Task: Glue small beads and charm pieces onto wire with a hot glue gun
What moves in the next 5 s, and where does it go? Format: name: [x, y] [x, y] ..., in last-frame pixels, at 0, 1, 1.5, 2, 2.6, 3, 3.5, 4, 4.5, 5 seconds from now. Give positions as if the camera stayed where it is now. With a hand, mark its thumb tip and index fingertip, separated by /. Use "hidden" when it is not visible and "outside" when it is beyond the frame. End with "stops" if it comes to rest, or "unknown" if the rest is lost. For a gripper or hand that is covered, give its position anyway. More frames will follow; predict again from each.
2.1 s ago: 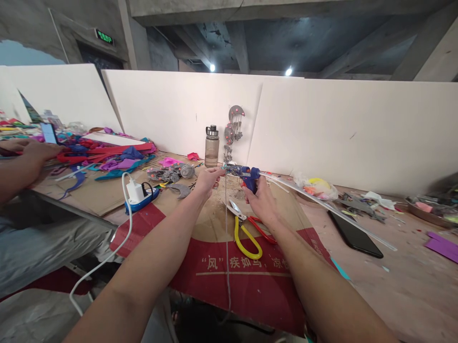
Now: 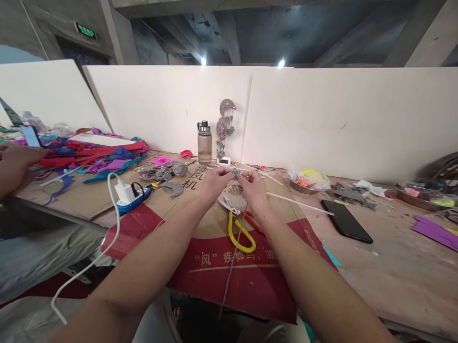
small teal charm on gray string: [235, 172] [234, 177] [232, 174] [234, 173] [239, 176] [238, 176] [238, 176] [237, 176] [222, 167] [227, 166]
left hand: [236, 174]/[233, 178] [231, 178]/[227, 182] [229, 174]/[226, 177] [234, 172]/[228, 178] [240, 177]/[235, 182] [239, 178]/[233, 183] [237, 179]/[231, 183] [238, 178]/[232, 183] [220, 170]/[219, 173] [227, 167]/[225, 171]
right hand: [237, 175]/[241, 177] [237, 179]/[240, 180] [235, 180]/[237, 184] [236, 180]/[238, 181] [241, 177]/[242, 180] [240, 178]/[241, 182] [239, 178]/[240, 182] [240, 178]/[240, 182] [234, 183]/[236, 189] [256, 194]/[260, 195]

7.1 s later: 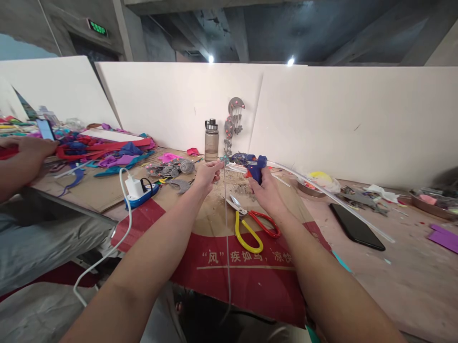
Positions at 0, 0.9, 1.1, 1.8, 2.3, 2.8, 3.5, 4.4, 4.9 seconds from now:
blue hot glue gun: [252, 164] [248, 166] [248, 167] [260, 171] hidden hidden hidden hidden hidden
small teal charm on gray string: [225, 162] [226, 162] [226, 162] [226, 161] [238, 166] [247, 172] [246, 171] [246, 172] [242, 174]
left hand: [228, 162]/[222, 167] [230, 164]/[223, 168] [230, 164]/[223, 168] [230, 161]/[224, 167] [239, 169]/[237, 170] [248, 175]/[243, 177] [248, 174]/[245, 176] [249, 174]/[243, 178] [245, 175]/[240, 178]
right hand: [251, 178]/[252, 166] [249, 179]/[251, 165] [249, 179]/[251, 165] [257, 183]/[255, 183] [248, 176]/[254, 175] [254, 175]/[254, 176] [251, 176]/[251, 179] [252, 179]/[248, 180] [248, 181]/[246, 182]

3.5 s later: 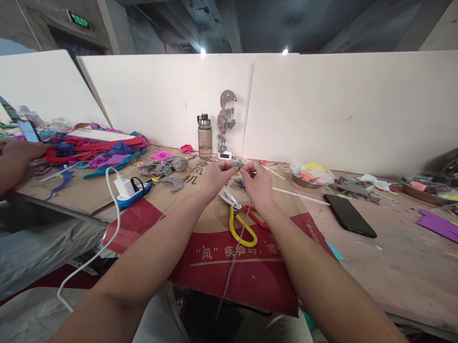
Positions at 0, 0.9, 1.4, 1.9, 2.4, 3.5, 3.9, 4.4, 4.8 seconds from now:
small teal charm on gray string: [238, 166] [238, 167] [235, 168] [237, 168] [239, 170] [234, 172] [231, 171] [225, 163] [222, 163]
left hand: [241, 168]/[238, 171] [241, 168]/[236, 172] [238, 169]/[233, 173] [239, 170]/[237, 172] [241, 172]/[239, 174] [236, 174]/[234, 177] [231, 170]/[226, 171] [226, 164]/[224, 167] [223, 162]/[220, 165]
right hand: [244, 171]/[243, 173] [245, 173]/[241, 175] [241, 175]/[239, 177] [240, 171]/[241, 171] [242, 172]/[241, 174] [236, 176]/[240, 176] [240, 185]/[241, 191] [241, 218]/[242, 210] [251, 227]/[248, 213]

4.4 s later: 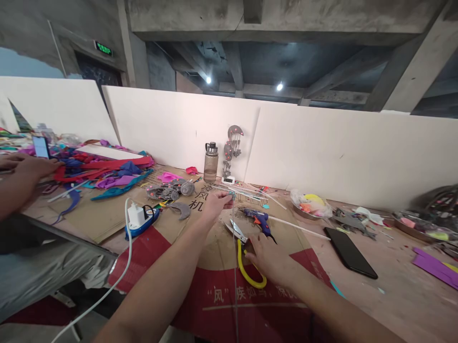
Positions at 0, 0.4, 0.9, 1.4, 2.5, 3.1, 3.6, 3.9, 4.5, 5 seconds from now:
blue hot glue gun: [258, 218] [258, 218] [258, 218] [258, 218] [258, 218] [258, 218] [258, 218] [258, 216] [265, 202] [263, 204]
scissors with yellow and red handles: [244, 245] [249, 247] [267, 227] [265, 230] [265, 231] [265, 244] [261, 257] stops
right hand: [249, 252]/[249, 243] [258, 262]/[254, 245] [266, 239]/[258, 223] [264, 232]/[253, 232] [263, 233]/[261, 247] [265, 253]/[256, 244] [269, 226]/[267, 224] [259, 222]/[262, 223] [260, 215]/[259, 211] [259, 217]/[257, 215]

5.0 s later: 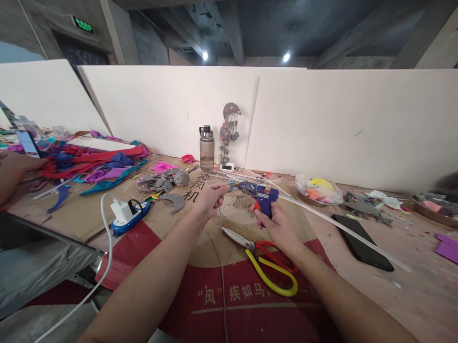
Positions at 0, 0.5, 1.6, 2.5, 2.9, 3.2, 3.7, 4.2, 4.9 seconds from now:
blue hot glue gun: [261, 194] [260, 194] [260, 194] [262, 194] [269, 194] [266, 203] [268, 210] hidden hidden
small teal charm on gray string: [232, 186] [231, 185] [233, 187] [234, 188] [234, 187] [235, 186] [232, 181] [235, 186] [242, 193]
left hand: [233, 186]/[229, 187] [232, 185]/[228, 187] [233, 185]/[229, 188] [233, 186]/[230, 189] [234, 186]/[230, 189] [234, 186]/[230, 187] [231, 184]/[229, 182] [235, 186]/[231, 186] [242, 196]/[238, 193]
right hand: [257, 210]/[255, 207] [257, 210]/[255, 205] [256, 210]/[256, 206] [257, 210]/[256, 207] [263, 205]/[262, 205] [269, 206]/[274, 204] [222, 198]/[230, 200] [242, 203]/[241, 206] [255, 197]/[252, 198]

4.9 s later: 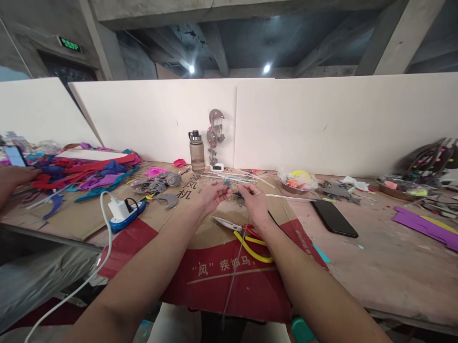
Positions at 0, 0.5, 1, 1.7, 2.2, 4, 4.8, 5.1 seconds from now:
blue hot glue gun: hidden hidden hidden hidden hidden [251, 184] [236, 178] [236, 179]
small teal charm on gray string: [228, 184] [227, 183] [233, 187] [230, 189] [233, 191] [217, 180] [212, 177] [214, 178]
left hand: [229, 187]/[225, 185] [230, 186]/[225, 185] [236, 192]/[231, 191] [231, 188]/[226, 189] [236, 192]/[234, 192] [219, 179]/[215, 181] [214, 175]/[210, 180] [215, 175]/[211, 180]
right hand: [239, 186]/[238, 188] [239, 187]/[244, 191] [237, 187]/[238, 190] [238, 189]/[237, 191] [239, 189]/[238, 190] [249, 196]/[253, 196] [235, 191]/[238, 177] [236, 192]/[239, 175]

